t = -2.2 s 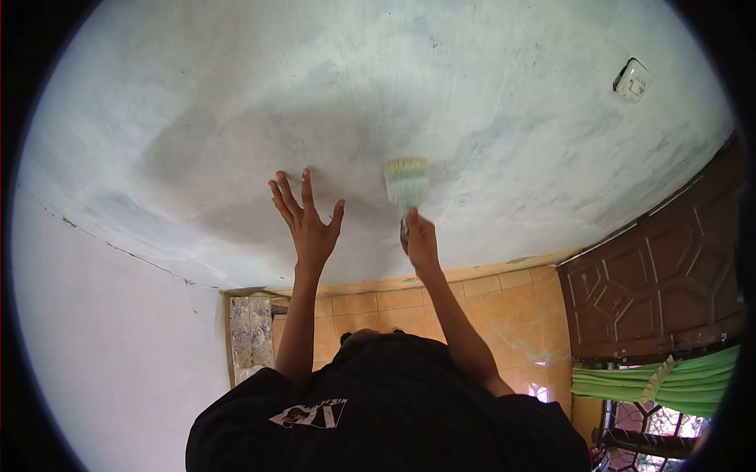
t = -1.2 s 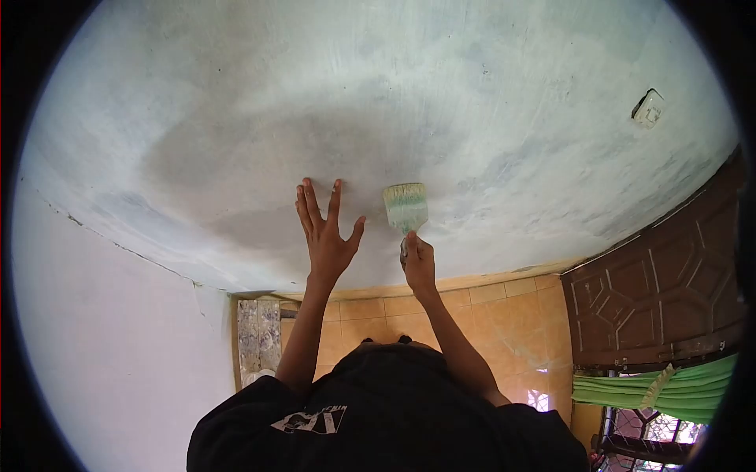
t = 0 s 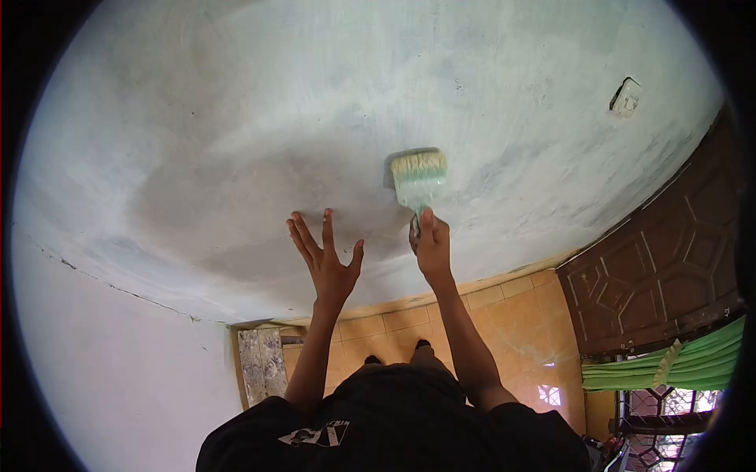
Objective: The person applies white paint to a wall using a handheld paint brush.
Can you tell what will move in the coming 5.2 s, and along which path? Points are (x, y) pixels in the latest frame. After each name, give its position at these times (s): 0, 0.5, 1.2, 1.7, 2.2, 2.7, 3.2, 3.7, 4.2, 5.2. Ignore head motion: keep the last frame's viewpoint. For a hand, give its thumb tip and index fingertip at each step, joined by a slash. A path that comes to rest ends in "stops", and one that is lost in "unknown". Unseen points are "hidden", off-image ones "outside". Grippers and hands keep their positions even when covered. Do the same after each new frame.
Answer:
pale green paint brush: (421, 194) (436, 193) (451, 230) (454, 229) (455, 236) (454, 234) (454, 232) (478, 237) (497, 201) (487, 199)
left hand: (359, 241)/(330, 211) (370, 241)/(332, 208) (418, 255)/(392, 221) unknown
right hand: (429, 208)/(421, 238) (443, 208)/(438, 235) (458, 240)/(454, 261) (461, 239)/(455, 260) (460, 245)/(456, 265) (460, 244)/(456, 264) (460, 240)/(456, 262) (486, 243)/(471, 260) (500, 216)/(482, 225) (492, 216)/(487, 238)

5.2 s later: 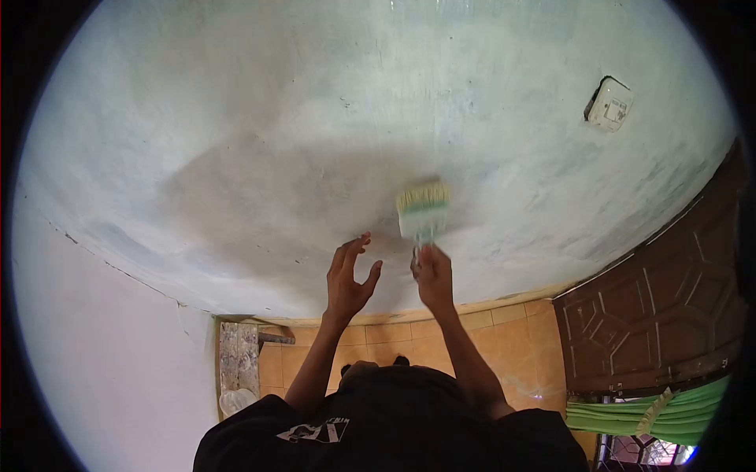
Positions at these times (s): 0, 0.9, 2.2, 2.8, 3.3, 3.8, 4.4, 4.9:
pale green paint brush: (423, 224) (423, 234) (410, 254) (441, 215) (451, 215) (420, 215) (418, 215) (386, 218)
left hand: (378, 263)/(367, 235) (373, 259)/(359, 228) (365, 264)/(342, 228) (373, 264)/(344, 224) unknown
right hand: (425, 243)/(420, 266) (421, 254)/(415, 273) (411, 270)/(408, 290) (444, 236)/(433, 260) (452, 235)/(439, 256) (420, 235)/(415, 257) (419, 236)/(412, 254) (386, 235)/(383, 257)

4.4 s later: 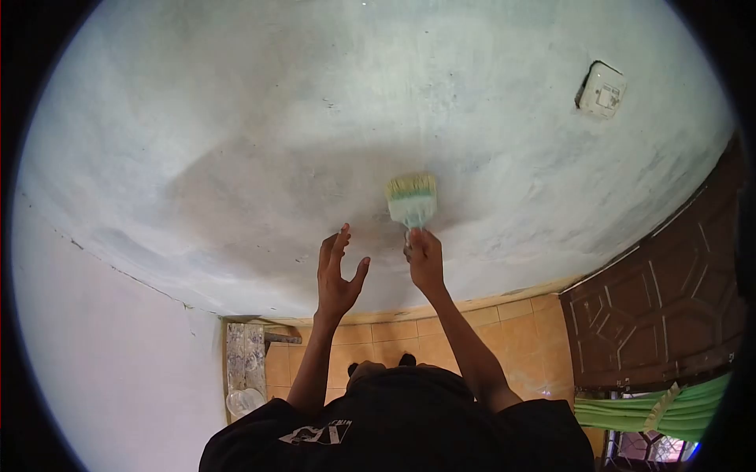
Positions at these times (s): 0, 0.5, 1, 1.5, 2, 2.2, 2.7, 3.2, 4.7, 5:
pale green paint brush: (412, 211) (379, 215) (322, 208) (304, 206) (301, 209) (313, 249) (308, 242) (304, 243) (323, 237) (303, 200)
left hand: (366, 260)/(347, 225) (321, 254)/(296, 226) (269, 241)/(248, 216) (238, 202)/(219, 184) unknown
right hand: (414, 232)/(408, 250) (380, 231)/(379, 253) (324, 227)/(326, 249) (303, 226)/(300, 244) (299, 229)/(297, 246) (313, 265)/(307, 283) (310, 258)/(307, 278) (305, 258)/(302, 277) (323, 251)/(318, 273) (305, 222)/(304, 245)

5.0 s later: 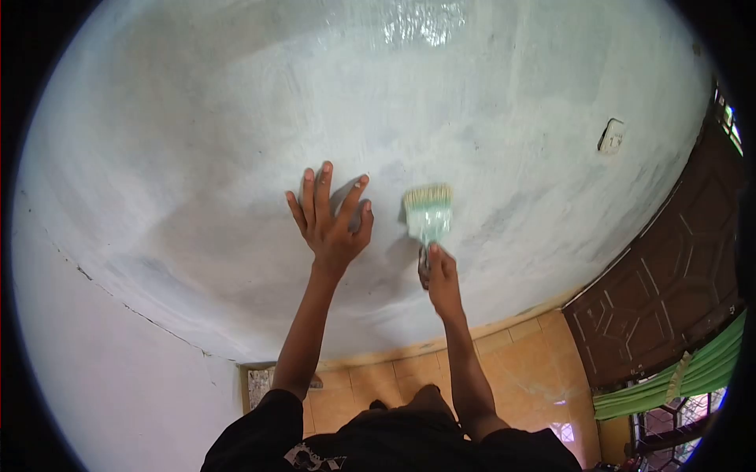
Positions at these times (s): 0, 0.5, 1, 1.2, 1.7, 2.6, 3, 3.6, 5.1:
pale green paint brush: (429, 225) (416, 226) (401, 187) (399, 236) (368, 166) (352, 73) outside outside outside
left hand: (361, 199)/(362, 181) (363, 204)/(362, 183) (353, 200)/(345, 163) (332, 201)/(319, 162) (295, 151)/(277, 110) (278, 103)/(240, 55) (289, 94)/(251, 49) (288, 98)/(251, 52) (353, 112)/(299, 60)
right hand: (434, 244)/(427, 266) (422, 244)/(412, 265) (406, 212)/(397, 235) (402, 260)/(393, 278) (374, 186)/(361, 210) (359, 103)/(349, 133) outside outside/(327, 8) outside

